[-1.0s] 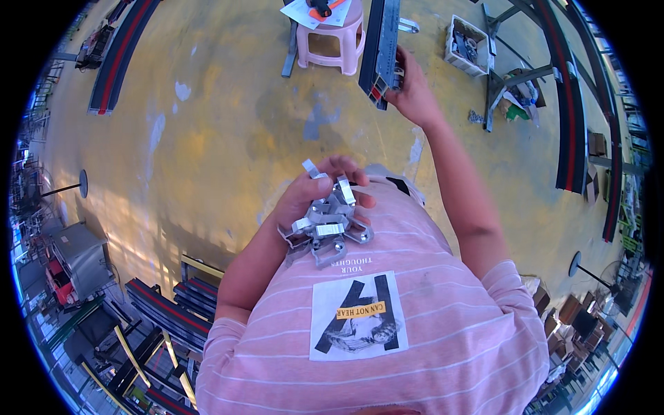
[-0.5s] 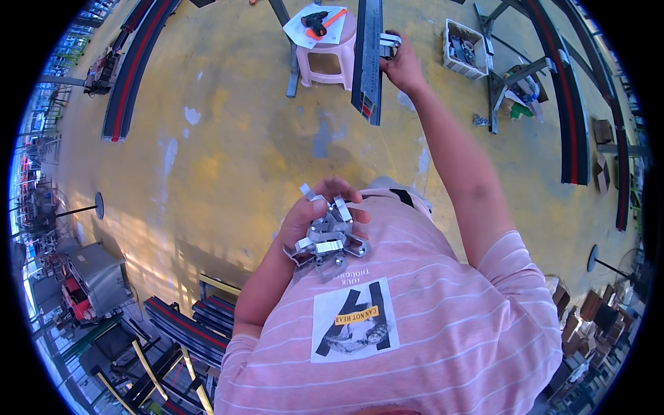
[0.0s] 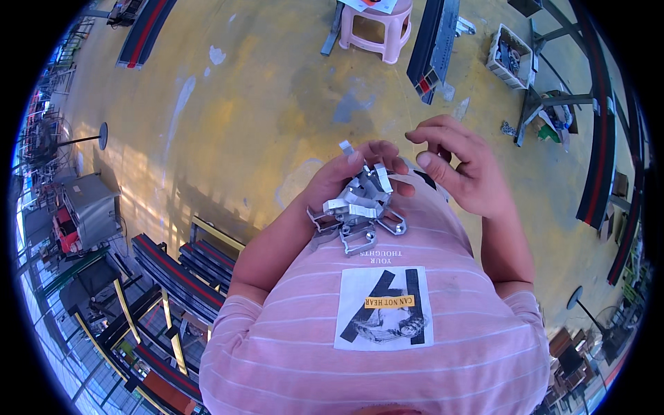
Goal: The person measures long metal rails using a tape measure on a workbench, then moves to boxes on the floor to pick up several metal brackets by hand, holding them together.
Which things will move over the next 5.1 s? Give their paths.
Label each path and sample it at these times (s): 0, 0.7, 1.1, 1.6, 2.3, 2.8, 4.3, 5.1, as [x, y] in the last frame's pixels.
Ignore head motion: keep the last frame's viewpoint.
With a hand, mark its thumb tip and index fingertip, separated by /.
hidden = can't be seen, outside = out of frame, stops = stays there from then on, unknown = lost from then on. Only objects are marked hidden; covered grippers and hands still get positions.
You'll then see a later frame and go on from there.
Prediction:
silver metal corner bracket: hidden [371, 170] [381, 161] [448, 114] [433, 100] [446, 46] [460, 35] [460, 35]
silver metal corner bracket: hidden hidden hidden hidden hidden hidden [446, 110] [457, 46]
left hand: [354, 152]/[394, 150] [360, 162]/[401, 154] [377, 170]/[402, 164] [378, 169]/[398, 175] [372, 173]/[393, 175] [364, 171]/[383, 170] [365, 149]/[387, 156] [359, 145]/[385, 156]
right hand: [426, 157]/[418, 143] [384, 183]/[357, 153] [400, 191]/[390, 148] [445, 118]/[451, 103] [428, 104]/[431, 97] [434, 51]/[449, 47] [448, 114]/[445, 105] [466, 43]/[455, 46]

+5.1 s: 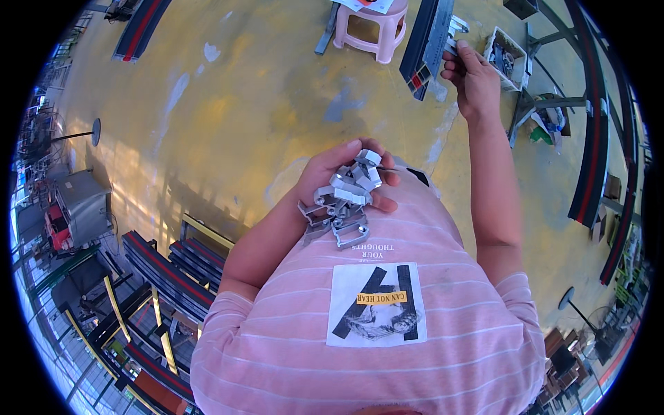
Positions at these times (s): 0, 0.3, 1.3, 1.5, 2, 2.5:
silver metal corner bracket: hidden hidden [444, 100] [438, 97] [445, 86] [451, 53]
right hand: [462, 44]/[451, 47] [407, 149]/[405, 117] [442, 110]/[443, 98] [436, 103]/[438, 90] [435, 87]/[442, 83] [439, 52]/[469, 29]

